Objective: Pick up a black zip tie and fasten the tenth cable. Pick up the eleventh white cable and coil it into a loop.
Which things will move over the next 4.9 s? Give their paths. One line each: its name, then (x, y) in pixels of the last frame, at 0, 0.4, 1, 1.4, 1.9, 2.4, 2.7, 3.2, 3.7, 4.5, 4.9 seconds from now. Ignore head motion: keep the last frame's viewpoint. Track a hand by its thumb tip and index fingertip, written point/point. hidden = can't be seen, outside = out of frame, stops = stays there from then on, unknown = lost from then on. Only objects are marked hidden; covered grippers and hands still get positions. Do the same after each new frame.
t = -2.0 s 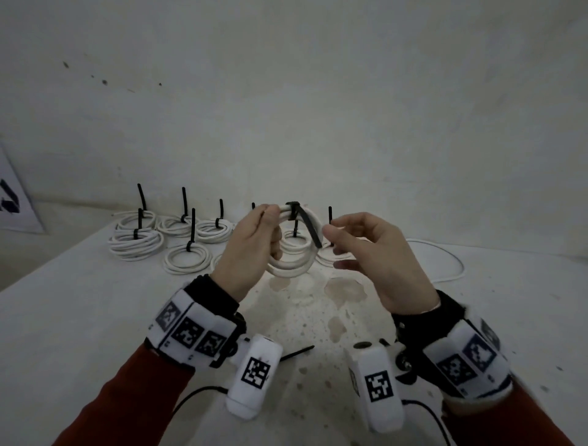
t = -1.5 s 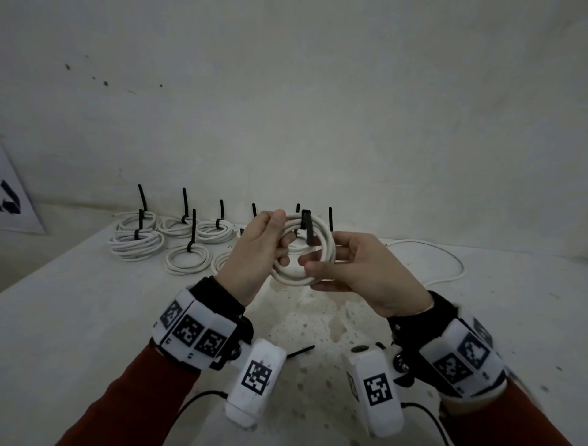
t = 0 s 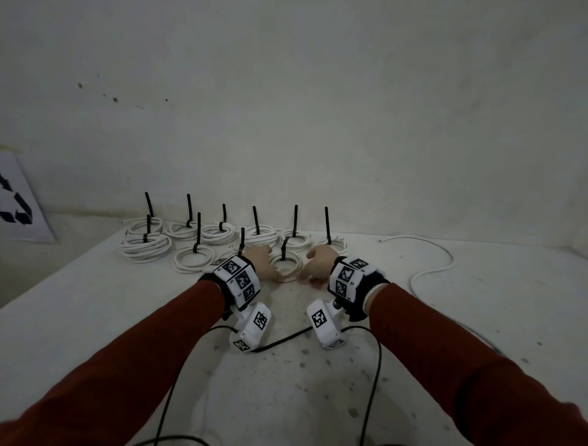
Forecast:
white cable: (424, 273) (424, 273) (424, 273) (454, 296) (433, 181) (398, 161) (418, 165) (397, 115) (443, 117) (421, 185) (432, 150)
left hand: (284, 276)/(269, 253) (284, 280)/(279, 271) (342, 238)/(340, 237) (393, 261)/(402, 242) (369, 177)/(369, 187) (309, 155)/(310, 161) (388, 181)/(386, 172) (302, 120)/(302, 134) (327, 179)/(333, 180) (325, 235)/(347, 227) (367, 179)/(385, 164)
right hand: (298, 282)/(307, 270) (295, 269)/(294, 268) (401, 284)/(416, 281) (440, 311)/(444, 309) (417, 202)/(415, 213) (441, 202)/(440, 223) (395, 173)/(394, 189) (435, 193)/(431, 217) (514, 146)/(505, 128) (389, 212)/(374, 215) (393, 185)/(381, 210)

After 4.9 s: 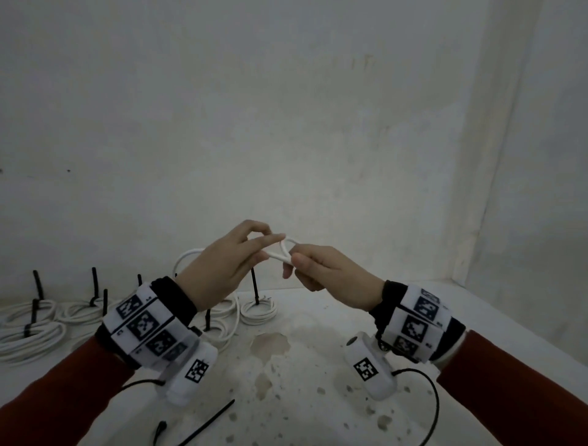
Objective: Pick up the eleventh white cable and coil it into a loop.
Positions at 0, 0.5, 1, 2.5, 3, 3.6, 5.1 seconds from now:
white cable: (281, 254) (282, 261) (304, 250) (279, 231) (259, 237) (252, 245) (287, 255)
left hand: (269, 251)/(286, 235) (277, 252)/(284, 253) (266, 220)/(270, 228) (241, 234)/(238, 234) (245, 216)/(254, 232) (248, 207)/(250, 231) (202, 290)/(223, 291)
right hand: (292, 254)/(286, 276) (291, 262)/(283, 283) (323, 230)/(331, 265) (271, 242)/(277, 251) (284, 189)/(285, 236) (274, 219)/(269, 254) (265, 261)/(267, 271)

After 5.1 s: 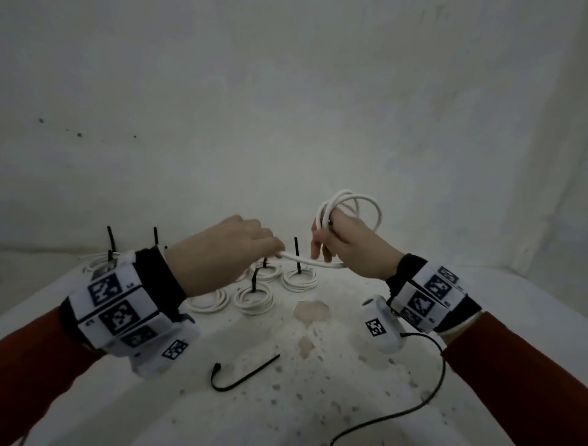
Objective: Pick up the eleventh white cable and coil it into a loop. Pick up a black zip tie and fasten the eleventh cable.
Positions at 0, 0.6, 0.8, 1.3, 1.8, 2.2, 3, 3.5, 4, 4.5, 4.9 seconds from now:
white cable: (342, 223) (304, 246) (309, 241) (302, 243) (301, 246) (299, 251) (269, 269) (199, 285) (202, 275) (264, 263) (277, 278)
black zip tie: (244, 378) (244, 378) (244, 378) (244, 378) (244, 378) (244, 378) (244, 378) (234, 384) (237, 342) (248, 256) (266, 235)
left hand: (259, 250)/(279, 252) (280, 218)/(300, 197) (302, 241)/(305, 222) (291, 211)/(288, 236) (289, 204)/(287, 240) (276, 226)/(289, 249) (244, 245)/(250, 261) (182, 263)/(185, 281) (185, 252)/(189, 268) (247, 244)/(250, 260) (272, 248)/(276, 271)
right hand: (318, 229)/(319, 238) (316, 201)/(338, 251) (332, 193)/(344, 244) (323, 197)/(308, 237) (317, 209)/(313, 237) (321, 216)/(315, 243) (292, 232)/(275, 257) (202, 369)/(232, 363) (237, 331)/(235, 328) (271, 271)/(269, 264) (288, 251)/(287, 246)

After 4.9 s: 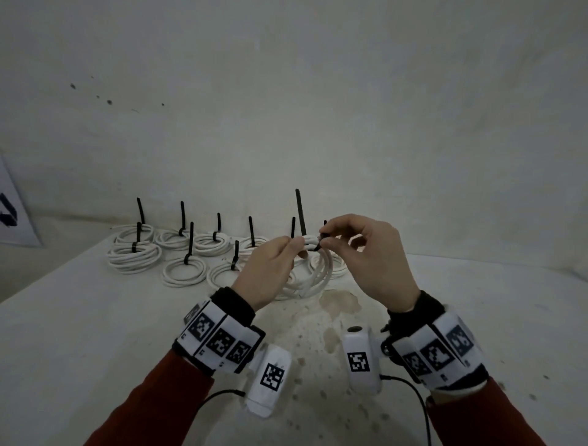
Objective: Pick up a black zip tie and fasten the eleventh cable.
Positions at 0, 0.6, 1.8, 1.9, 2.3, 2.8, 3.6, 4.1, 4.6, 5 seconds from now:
white cable: (306, 267) (329, 294) (329, 289) (329, 290) (324, 288) (307, 264) (285, 249) (273, 254) (285, 260) (297, 255)
black zip tie: (302, 223) (335, 236) (318, 239) (318, 240) (314, 239) (316, 232) (301, 232) (280, 241) (273, 209) (289, 206)
left hand: (302, 234)/(305, 259) (332, 259)/(329, 282) (316, 236)/(328, 271) (317, 236)/(327, 272) (315, 239)/(325, 272) (318, 238)/(307, 262) (299, 232)/(291, 249) (274, 223)/(277, 239) (276, 218)/(284, 241) (267, 235)/(281, 234)
right hand: (321, 239)/(320, 233) (339, 230)/(343, 218) (334, 229)/(329, 223) (333, 231)/(326, 224) (329, 237)/(353, 190) (332, 232)/(341, 203) (310, 251)/(305, 264) (285, 267)/(283, 278) (296, 265)/(308, 238) (319, 252)/(314, 253)

